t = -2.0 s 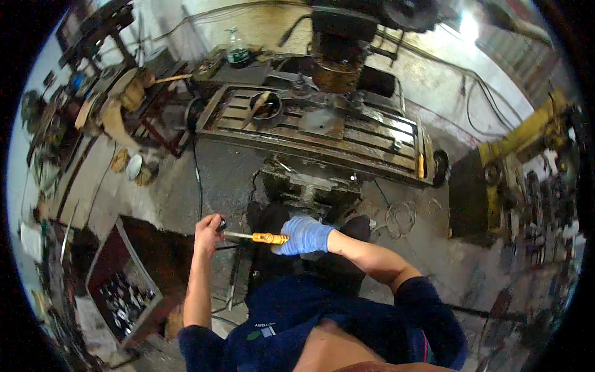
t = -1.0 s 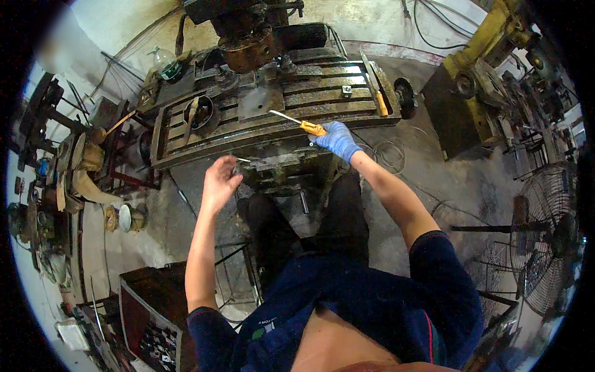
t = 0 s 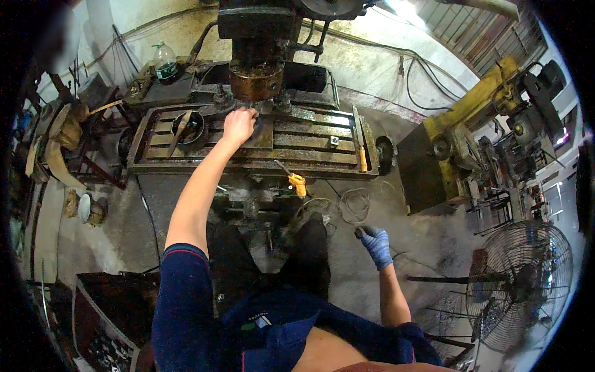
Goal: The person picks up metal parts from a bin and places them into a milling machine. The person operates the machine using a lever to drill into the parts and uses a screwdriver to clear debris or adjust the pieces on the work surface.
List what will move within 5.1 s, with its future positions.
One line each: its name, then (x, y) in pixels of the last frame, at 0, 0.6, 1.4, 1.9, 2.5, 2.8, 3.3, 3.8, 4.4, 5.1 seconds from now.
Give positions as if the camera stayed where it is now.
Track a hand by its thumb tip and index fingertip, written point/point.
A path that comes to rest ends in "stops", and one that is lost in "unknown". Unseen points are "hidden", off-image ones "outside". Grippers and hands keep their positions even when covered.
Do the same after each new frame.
long machine feed lever: (470, 3) (463, 1) (416, 73) (411, 79) (396, 80) (407, 98) (409, 79) (418, 82) (459, 60) (456, 33)
small square metal block: (255, 115) (257, 109) (253, 112) (223, 127) (138, 142) (57, 229) (90, 338) hidden hidden hidden
left hand: (253, 120)/(254, 114) (258, 116)/(250, 113) (254, 116)/(246, 116) (218, 128)/(225, 122) (137, 153)/(142, 138) (62, 236)/(61, 218) (96, 342)/(88, 338) (101, 338)/(96, 334) (81, 321)/(77, 315) (185, 149)/(190, 140)
right hand: (360, 231)/(359, 229) (524, 36)/(512, 17) (468, 124)/(448, 121) (462, 130)/(438, 126) (437, 136)/(416, 134) (419, 129)/(418, 120) (437, 114)/(434, 103) (452, 114)/(442, 95) (495, 97)/(503, 88) (290, 188)/(295, 184)

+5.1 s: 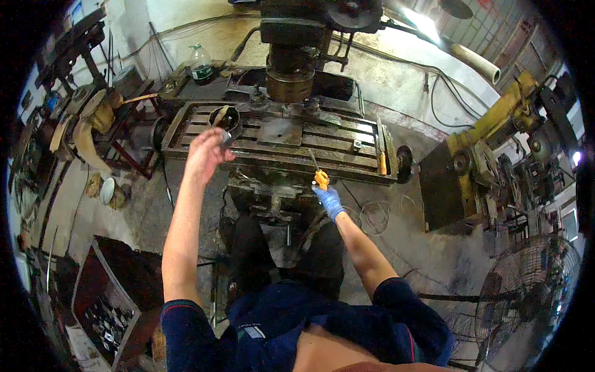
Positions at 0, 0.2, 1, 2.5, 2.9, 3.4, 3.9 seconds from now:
yellow-handled air blow gun: (321, 176) (329, 174) (221, 218) (281, 213) (310, 151) (319, 179) (318, 178)
small square metal block: (226, 138) (199, 172) (190, 209) (240, 200) (229, 204) (267, 140) (280, 119)
left hand: (219, 137)/(223, 131) (193, 168)/(198, 164) (187, 201)/(193, 203) (236, 197)/(239, 195) (229, 204)/(231, 200) (267, 146)/(269, 136) (277, 126)/(278, 119)
right hand: (311, 189)/(316, 187) (320, 187)/(326, 183) (234, 232)/(255, 223) (287, 230)/(301, 225) (311, 164)/(318, 161) (331, 194)/(334, 191) (373, 236)/(372, 237)

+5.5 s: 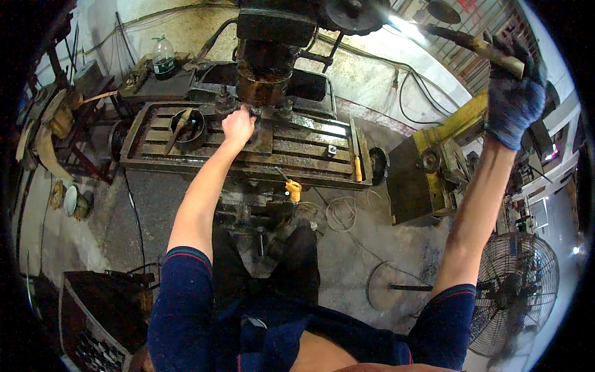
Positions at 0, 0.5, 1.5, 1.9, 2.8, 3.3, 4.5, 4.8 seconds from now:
long machine feed lever: (465, 41) (423, 89) (427, 88) (422, 88) (416, 92) (417, 85) (407, 97) (401, 98)
wooden-handled oil brush: (178, 129) (178, 129) (178, 129) (178, 129) (171, 131) (167, 131) (245, 123) (250, 127)
small square metal block: (254, 113) (251, 115) (253, 114) (247, 116) (193, 124) hidden hidden hidden
left hand: (254, 119)/(244, 114) (251, 121)/(242, 120) (249, 119)/(237, 115) (246, 117)/(234, 115) (195, 132)/(191, 113) (159, 143)/(159, 136) (236, 128)/(235, 124) (238, 132)/(238, 128)
right hand: (513, 71)/(517, 53) (473, 141)/(456, 126) (475, 130)/(456, 118) (466, 130)/(449, 116) (457, 139)/(440, 128) (463, 132)/(450, 119) (446, 147)/(427, 141) (437, 150)/(418, 147)

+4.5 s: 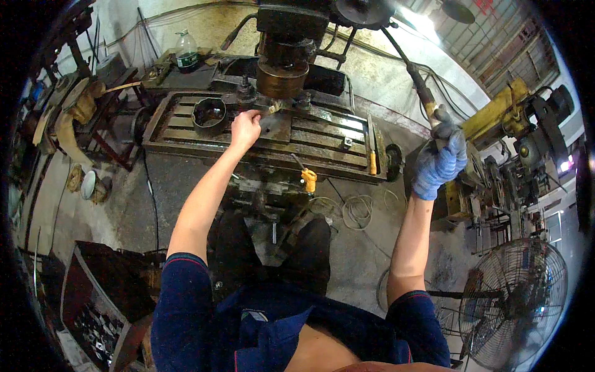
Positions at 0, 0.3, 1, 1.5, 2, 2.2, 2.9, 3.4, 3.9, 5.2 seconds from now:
yellow-handled air blow gun: (308, 175) (308, 175) (308, 175) (308, 175) (308, 175) (308, 175) (308, 175) (308, 174) (356, 174) (285, 148)
long machine feed lever: (422, 89) (417, 90) (418, 95) (429, 89) (443, 70) (466, 67) (470, 28) stops
wooden-handled oil brush: (267, 112) (271, 116) (268, 117) (267, 113) (272, 107) (272, 105) (204, 103) (204, 111) stops
small square metal block: hidden hidden hidden hidden hidden hidden hidden hidden (239, 202) (219, 210)
left hand: (258, 116)/(258, 112) (260, 120)/(260, 117) (254, 125)/(254, 121) (255, 121)/(253, 117) (260, 114)/(258, 110) (260, 112)/(259, 109) (198, 113)/(195, 109) (182, 131)/(174, 125) (238, 206)/(241, 196) (217, 203)/(221, 199)
right hand: (457, 135)/(440, 130) (448, 139)/(431, 137) (443, 139)/(429, 129) (454, 120)/(451, 105) (484, 100)/(477, 85) (515, 82)/(497, 75) (361, 186)/(363, 179) (301, 183)/(305, 184) (340, 186)/(358, 172) (287, 166)/(303, 167)

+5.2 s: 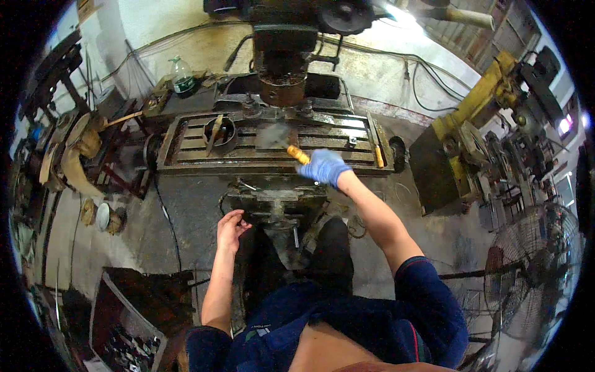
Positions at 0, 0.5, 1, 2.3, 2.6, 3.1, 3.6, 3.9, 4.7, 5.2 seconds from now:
yellow-handled air blow gun: (297, 153) (292, 230) (285, 232) (272, 242) (272, 247) (273, 254) (271, 249) (257, 252) (269, 246) (273, 247)
small square metal block: (242, 221) (254, 205) (241, 208) hidden hidden hidden hidden hidden (119, 340) hidden
left hand: (239, 215)/(242, 211) (249, 195)/(253, 193) (239, 198)/(242, 194) (221, 209)/(223, 207) (216, 209)/(218, 209) (216, 216)/(217, 219) (177, 227)/(182, 224) (105, 267)/(95, 257) (125, 347)/(118, 342) (136, 337)/(131, 331)
right hand: (301, 170)/(316, 169) (300, 245)/(312, 239) (295, 249)/(306, 242) (285, 258)/(295, 247) (285, 261)/(294, 250) (287, 268)/(295, 257) (284, 264)/(293, 254) (273, 266)/(281, 255) (281, 260)/(285, 251) (283, 261)/(288, 254)

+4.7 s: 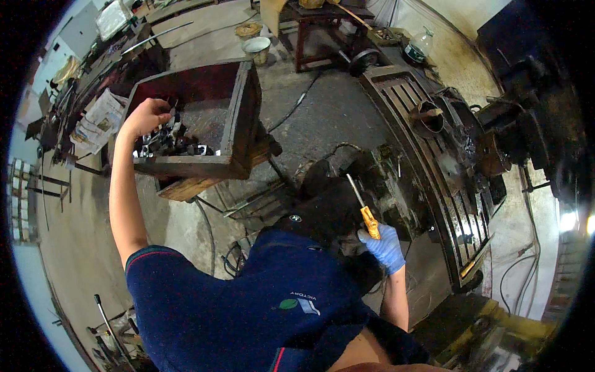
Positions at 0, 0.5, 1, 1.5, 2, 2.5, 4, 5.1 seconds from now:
yellow-handled air blow gun: (368, 218) (369, 222) (371, 224) (374, 225) (382, 232) (441, 223) (431, 229) (431, 229)
small square metal block: hidden hidden hidden (183, 85) (354, 173) (382, 173) (454, 165) (462, 162)
left hand: (167, 117)/(167, 108) (181, 125)/(184, 117) (176, 127)/(179, 120) (185, 89)/(183, 84) (357, 161)/(352, 162) (384, 167)/(387, 166) (449, 166)/(453, 163) (459, 164)/(458, 155)
right hand: (359, 234)/(365, 234) (360, 238)/(364, 238) (362, 238)/(365, 235) (364, 240)/(369, 236) (373, 246)/(378, 243) (428, 235)/(428, 236) (412, 291)/(410, 290) unknown

